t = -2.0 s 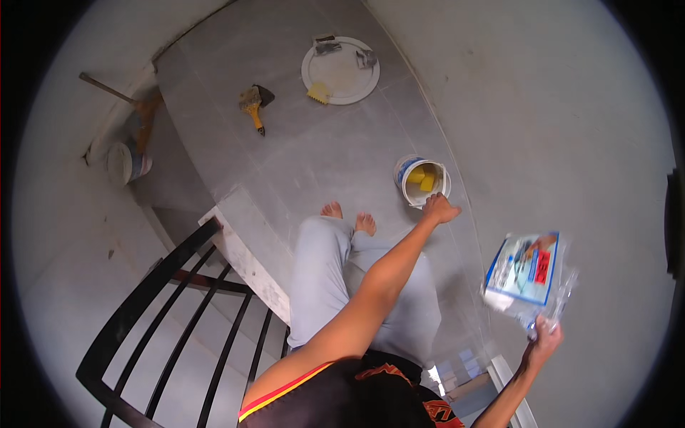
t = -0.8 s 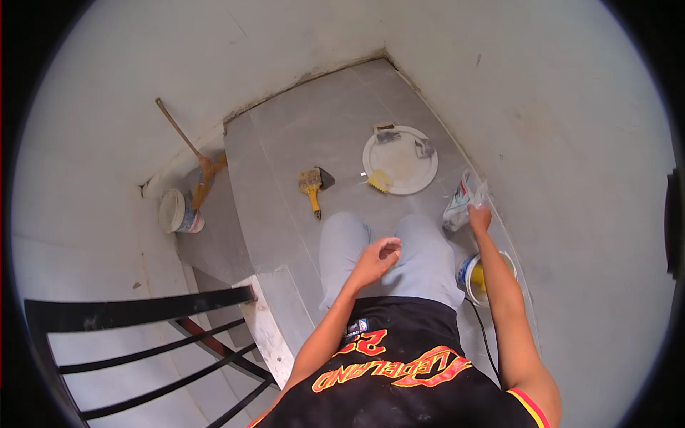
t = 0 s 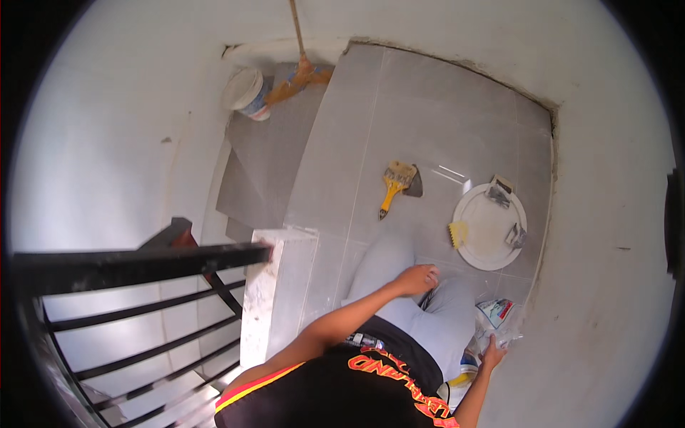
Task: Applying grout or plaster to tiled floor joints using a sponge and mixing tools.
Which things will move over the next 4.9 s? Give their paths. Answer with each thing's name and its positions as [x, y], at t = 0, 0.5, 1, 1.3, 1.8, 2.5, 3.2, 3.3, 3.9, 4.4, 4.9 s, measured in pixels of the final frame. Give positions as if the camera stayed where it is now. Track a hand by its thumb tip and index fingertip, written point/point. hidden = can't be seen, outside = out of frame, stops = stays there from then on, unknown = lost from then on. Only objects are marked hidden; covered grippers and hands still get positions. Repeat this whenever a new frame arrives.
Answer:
printed plastic bag of grout powder: [497, 319] [494, 334] [490, 334] [490, 334] [490, 334] [498, 319] [500, 312] [499, 310] [494, 287] [494, 265] [502, 258]
left hand: [432, 281]/[435, 273] [424, 285]/[430, 279] [421, 278]/[429, 273] [421, 279]/[427, 274] [419, 280]/[425, 274] [415, 279]/[422, 267] [441, 303]/[449, 278] [449, 315]/[463, 271] [473, 320]/[487, 271] [481, 300]/[484, 266] [501, 292]/[498, 271]
right hand: [492, 332]/[500, 341] [477, 338]/[485, 337] [453, 341]/[459, 340] [454, 339]/[459, 338] [464, 337]/[466, 337] [504, 322]/[501, 329] [521, 321]/[515, 320] [524, 325]/[516, 322] [521, 317]/[529, 302] [517, 272]/[528, 266] [523, 254]/[531, 248]

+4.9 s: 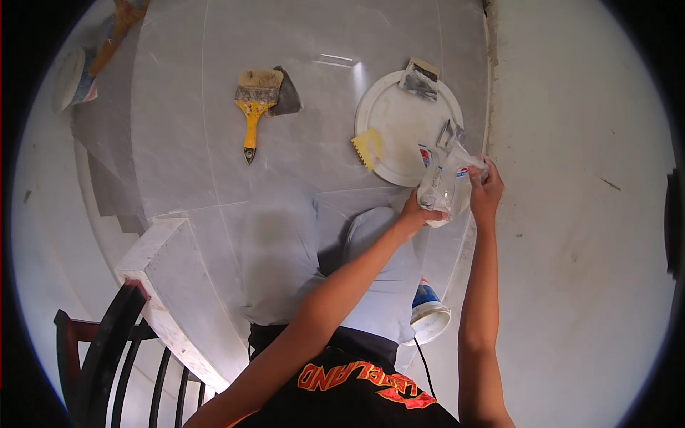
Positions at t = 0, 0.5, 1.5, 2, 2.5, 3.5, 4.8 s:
left hand: [445, 213]/[433, 181] [442, 208]/[437, 188] [445, 215]/[444, 198] [447, 216]/[447, 200] [447, 216]/[448, 199] [450, 223]/[453, 206] [445, 215]/[447, 202]

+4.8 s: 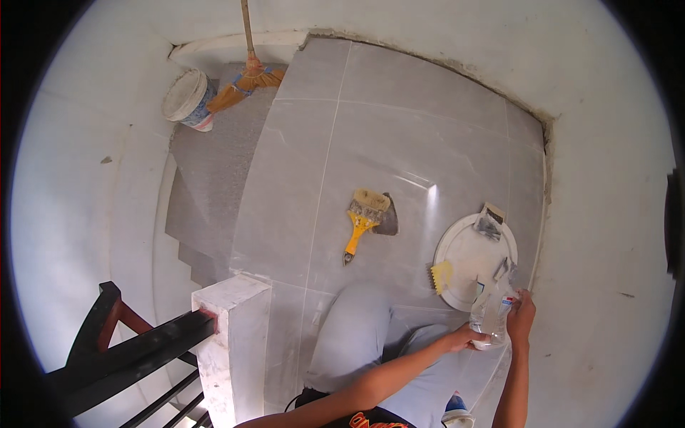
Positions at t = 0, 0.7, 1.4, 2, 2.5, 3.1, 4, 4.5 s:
left hand: [489, 335]/[492, 324] [488, 337]/[493, 326] [489, 344]/[495, 331] [490, 339]/[496, 327] [492, 341]/[497, 328] [491, 344]/[498, 330] [480, 307]/[482, 295] [493, 309]/[491, 293]
right hand: [518, 302]/[517, 288] [518, 300]/[517, 286] [519, 304]/[516, 290] [519, 303]/[517, 289] [524, 304]/[522, 290] [524, 315]/[524, 300] [519, 343]/[522, 329] [527, 349]/[531, 336]

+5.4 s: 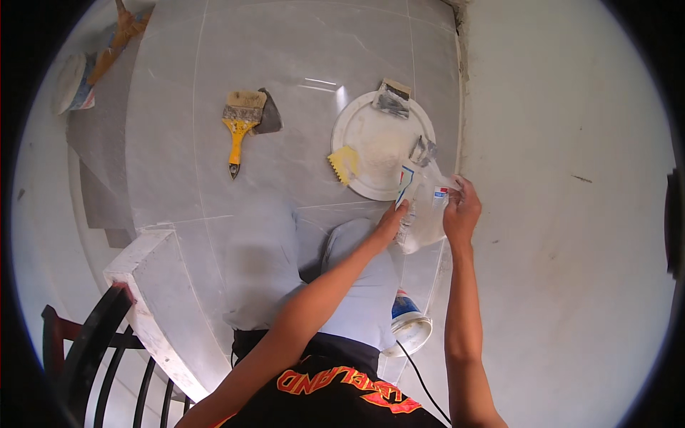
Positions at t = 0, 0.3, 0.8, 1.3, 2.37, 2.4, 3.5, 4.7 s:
printed plastic bag of grout powder: [423, 205] [421, 204] [421, 205] [421, 204] [403, 201] [405, 202] [446, 157] [519, 245]
left hand: [405, 198]/[407, 195] [404, 196]/[408, 194] [405, 197]/[411, 200] [406, 199]/[416, 209] [405, 150]/[387, 156] [401, 149]/[385, 155] [447, 115]/[429, 119] [531, 180]/[509, 182]
right hand: [455, 190]/[455, 175] [453, 183]/[449, 169] [451, 182]/[447, 167] [449, 178]/[444, 165] [446, 218]/[444, 202] [444, 217]/[443, 200] [491, 188]/[499, 172] [531, 298]/[543, 281]

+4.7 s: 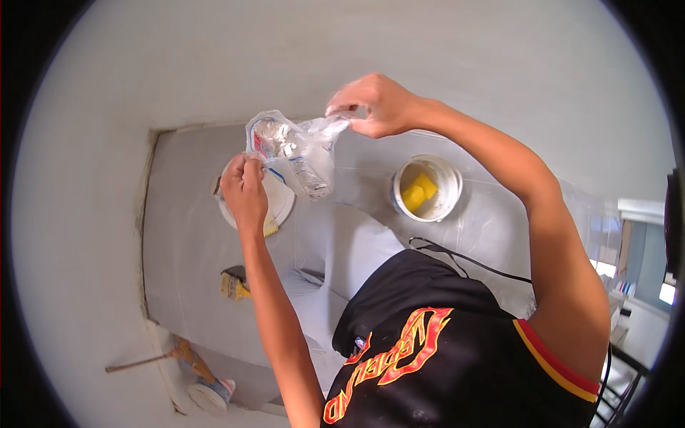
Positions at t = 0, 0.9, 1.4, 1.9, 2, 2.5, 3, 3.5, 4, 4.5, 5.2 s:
printed plastic bag of grout powder: [296, 153] [411, 213] [382, 155] [493, 205] [466, 200] [521, 165] [544, 202] [524, 210] hidden hidden hidden
yellow notched plastic spreader: [270, 226] [270, 226] [270, 226] [270, 226] [270, 226] [270, 226] [270, 226] [270, 226] [270, 226] [279, 221] [277, 187]
left hand: [253, 156]/[258, 169] [383, 189]/[378, 193] [364, 147]/[357, 151] [496, 181]/[485, 183] [460, 164]/[449, 166] [477, 136]/[468, 132] [304, 220]/[302, 218] [314, 257]/[311, 255] [323, 252]/[321, 252] [319, 251]/[317, 250] [318, 255]/[315, 254]
right hand: [355, 114]/[334, 111] [472, 147]/[467, 138] [397, 86]/[381, 72] [512, 125]/[497, 114] [498, 140]/[489, 138] [546, 158]/[544, 154] [558, 199]/[560, 199] [527, 191]/[532, 190] [357, 151]/[353, 141] [304, 215]/[302, 218] [293, 171]/[288, 167]

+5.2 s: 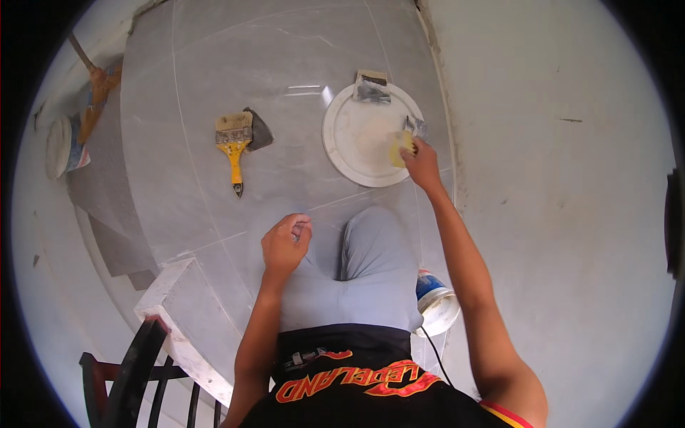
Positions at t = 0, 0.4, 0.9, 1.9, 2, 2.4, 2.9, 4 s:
yellow notched plastic spreader: [400, 149] [413, 156] [417, 159] [410, 142] [405, 142] [408, 143] [406, 132] [398, 148]
left hand: [306, 222]/[305, 215] [343, 166]/[349, 161] [340, 168]/[346, 163] [356, 183]/[350, 154] [327, 171]/[339, 155] [344, 195]/[340, 179] [326, 173]/[318, 153] [320, 161]/[317, 148]
right hand: [403, 149]/[406, 141] [416, 154]/[417, 152] [421, 159]/[421, 157] [408, 143]/[413, 143] [405, 142]/[410, 142] [409, 147]/[413, 145] [409, 138]/[412, 135] [403, 149]/[409, 140]

